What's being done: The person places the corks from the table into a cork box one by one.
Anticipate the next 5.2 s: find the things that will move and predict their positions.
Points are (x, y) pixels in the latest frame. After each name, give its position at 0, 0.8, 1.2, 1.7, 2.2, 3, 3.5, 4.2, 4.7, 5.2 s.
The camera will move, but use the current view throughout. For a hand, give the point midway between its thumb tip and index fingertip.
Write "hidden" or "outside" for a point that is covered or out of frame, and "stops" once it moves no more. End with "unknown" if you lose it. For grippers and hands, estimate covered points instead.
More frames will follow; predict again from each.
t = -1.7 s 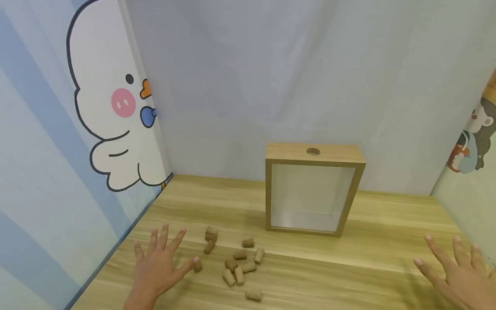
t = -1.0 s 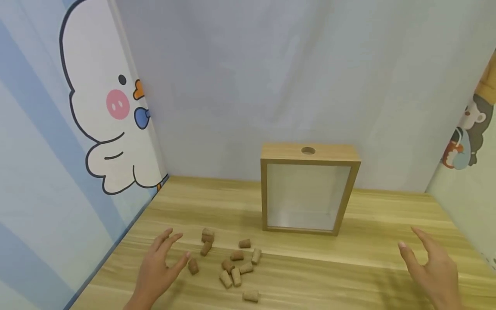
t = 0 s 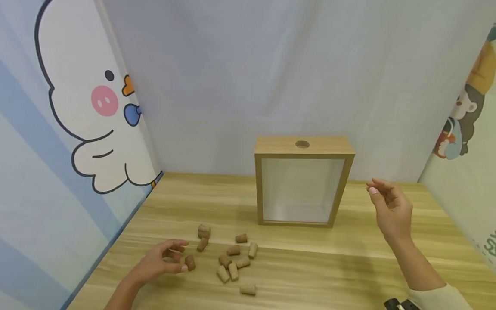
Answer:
brown cork: (190, 263) (190, 263) (191, 261) (183, 258) (206, 241) (234, 206) (243, 188) (253, 165) (262, 151) (282, 138)
left hand: (188, 247) (193, 256) (192, 258) (187, 254) (209, 237) (234, 204) (242, 187) (251, 167) (261, 152) (279, 139)
right hand: (361, 183) (348, 139) (329, 140) stops

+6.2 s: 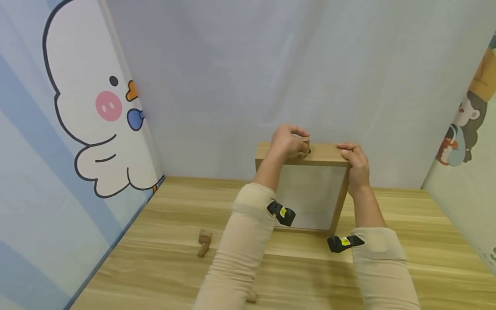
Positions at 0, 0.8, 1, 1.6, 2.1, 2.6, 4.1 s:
brown cork: (306, 145) (282, 220) stops
left hand: (303, 145) (287, 157) (284, 165) (263, 188) (247, 204) (238, 231) (205, 243)

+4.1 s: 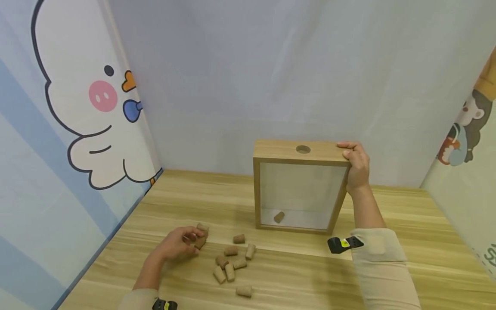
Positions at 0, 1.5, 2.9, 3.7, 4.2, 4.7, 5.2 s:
brown cork: (200, 242) (222, 218) (252, 177) (280, 145) (298, 143) (303, 219) (303, 219)
left hand: (201, 238) (223, 214) (249, 173) (276, 147) (292, 144) (296, 141) (273, 157)

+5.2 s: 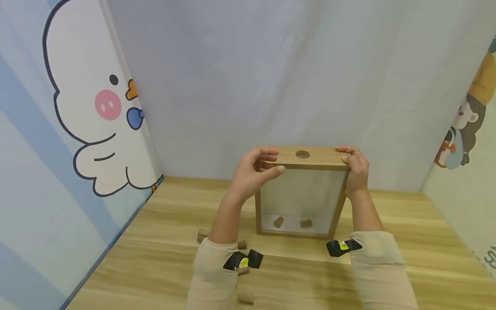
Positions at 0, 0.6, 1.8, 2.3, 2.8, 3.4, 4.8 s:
brown cork: (242, 245) (242, 245) (242, 245) (241, 244) (237, 236) (246, 227) (289, 173)
left hand: (275, 161) (253, 193) (240, 233) (237, 238) (236, 232) (245, 224) (286, 176)

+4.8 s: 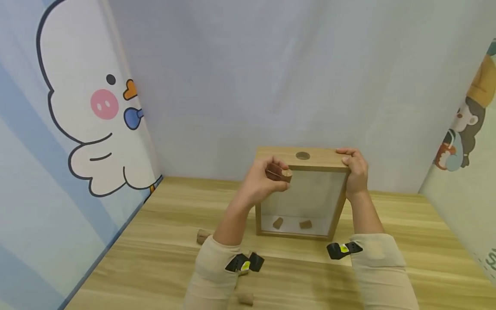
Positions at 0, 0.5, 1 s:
brown cork: (285, 176) (291, 152) (300, 148)
left hand: (283, 177) (288, 154) (295, 149)

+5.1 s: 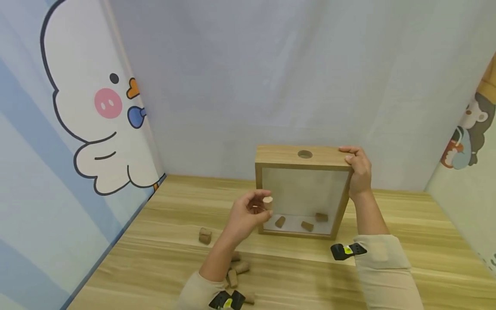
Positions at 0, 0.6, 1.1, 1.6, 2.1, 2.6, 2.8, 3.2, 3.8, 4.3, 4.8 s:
light tan cork: (267, 204) (282, 171) (296, 146) (305, 141) (306, 214) stops
left hand: (267, 201) (281, 170) (296, 148) (304, 144) (296, 146) (273, 174) (265, 184) (250, 210) (223, 226) (207, 225) (207, 223)

